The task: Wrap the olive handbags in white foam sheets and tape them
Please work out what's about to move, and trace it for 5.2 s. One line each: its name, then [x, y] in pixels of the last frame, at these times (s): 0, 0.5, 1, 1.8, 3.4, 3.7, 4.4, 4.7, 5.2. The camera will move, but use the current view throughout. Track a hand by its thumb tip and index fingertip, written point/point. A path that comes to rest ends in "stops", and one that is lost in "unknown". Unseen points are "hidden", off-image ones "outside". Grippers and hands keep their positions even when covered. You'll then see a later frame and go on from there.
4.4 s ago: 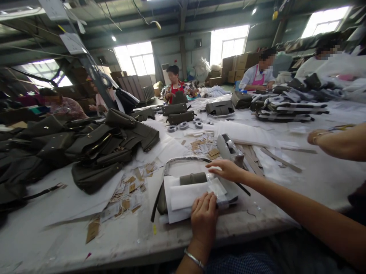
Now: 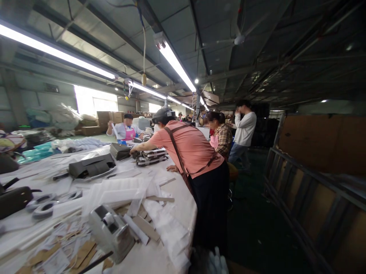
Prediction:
narrow white foam strip: hidden hidden hidden hidden [142, 216] outside outside outside hidden

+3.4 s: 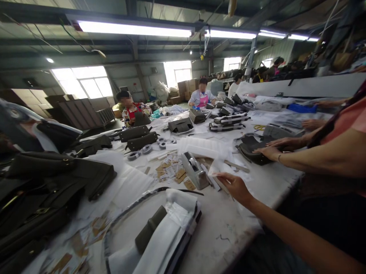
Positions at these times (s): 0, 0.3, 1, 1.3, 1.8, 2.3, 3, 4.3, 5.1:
olive handbag with white foam padding: hidden hidden [145, 238] [142, 231] [164, 261] [167, 267] [178, 251] [176, 256] [176, 248]
narrow white foam strip: [218, 170] [212, 241] outside outside outside [138, 227] outside outside outside
right hand: [217, 177]/[213, 176] [217, 259]/[214, 269] outside/[173, 249] [150, 269]/[144, 256] [153, 234]/[153, 234] [128, 225]/[140, 220] outside [146, 258]/[153, 259] outside

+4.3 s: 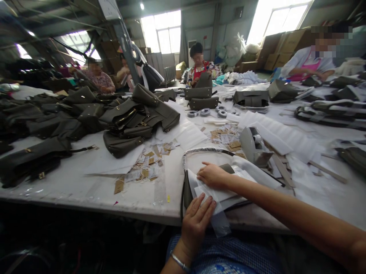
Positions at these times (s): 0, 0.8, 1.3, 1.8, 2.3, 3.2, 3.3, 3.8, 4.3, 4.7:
narrow white foam strip: [214, 207] [217, 216] [222, 222] [224, 222] [223, 221] [223, 227] [223, 228] [227, 232] [214, 199] [212, 197]
right hand: [197, 177]/[200, 181] [234, 231]/[223, 226] [238, 244]/[231, 242] [227, 211]/[221, 209] [229, 214]/[224, 213] [236, 236]/[224, 231] [234, 235]/[224, 232] [245, 241]/[232, 241] [217, 195]/[216, 196] [213, 195]/[216, 194]

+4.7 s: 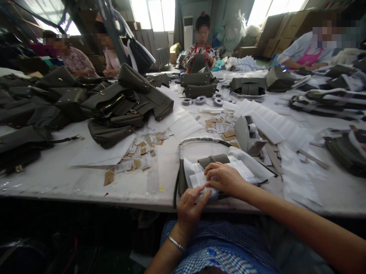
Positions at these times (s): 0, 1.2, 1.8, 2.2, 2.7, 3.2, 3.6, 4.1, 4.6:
olive handbag with white foam padding: [220, 173] [220, 174] [219, 176] [219, 177] [217, 174] [211, 178] [211, 180] [212, 175] [212, 176]
narrow white foam strip: [205, 186] [207, 186] [207, 186] [206, 188] [204, 189] [197, 183] [195, 183] [199, 186] [199, 185]
left hand: [203, 197]/[210, 192] [202, 198]/[208, 190] [202, 198]/[208, 191] [203, 197]/[209, 191] [205, 199]/[207, 191] [204, 198]/[203, 189] stops
right hand: [206, 185]/[209, 183] [266, 124]/[265, 130] [264, 151]/[266, 156] [278, 173]/[280, 169] [215, 200]/[218, 196] [212, 198]/[207, 189] [210, 197]/[207, 188] [210, 202]/[208, 189] [208, 184]/[209, 186]

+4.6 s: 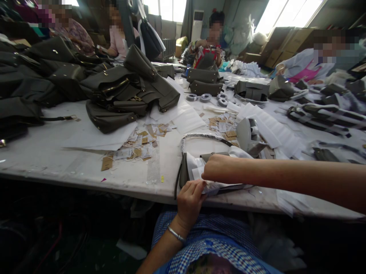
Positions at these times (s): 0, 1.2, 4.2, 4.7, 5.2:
olive handbag with white foam padding: [216, 170] [220, 173] hidden [244, 160] [241, 158]
coiled strap in white wrapping: [223, 102] [223, 102] [264, 77] [232, 146] [233, 129]
right hand: [212, 178]/[212, 180] [203, 166]/[196, 150] [267, 90]/[265, 81] [244, 156]/[233, 150] [235, 140]/[226, 135]

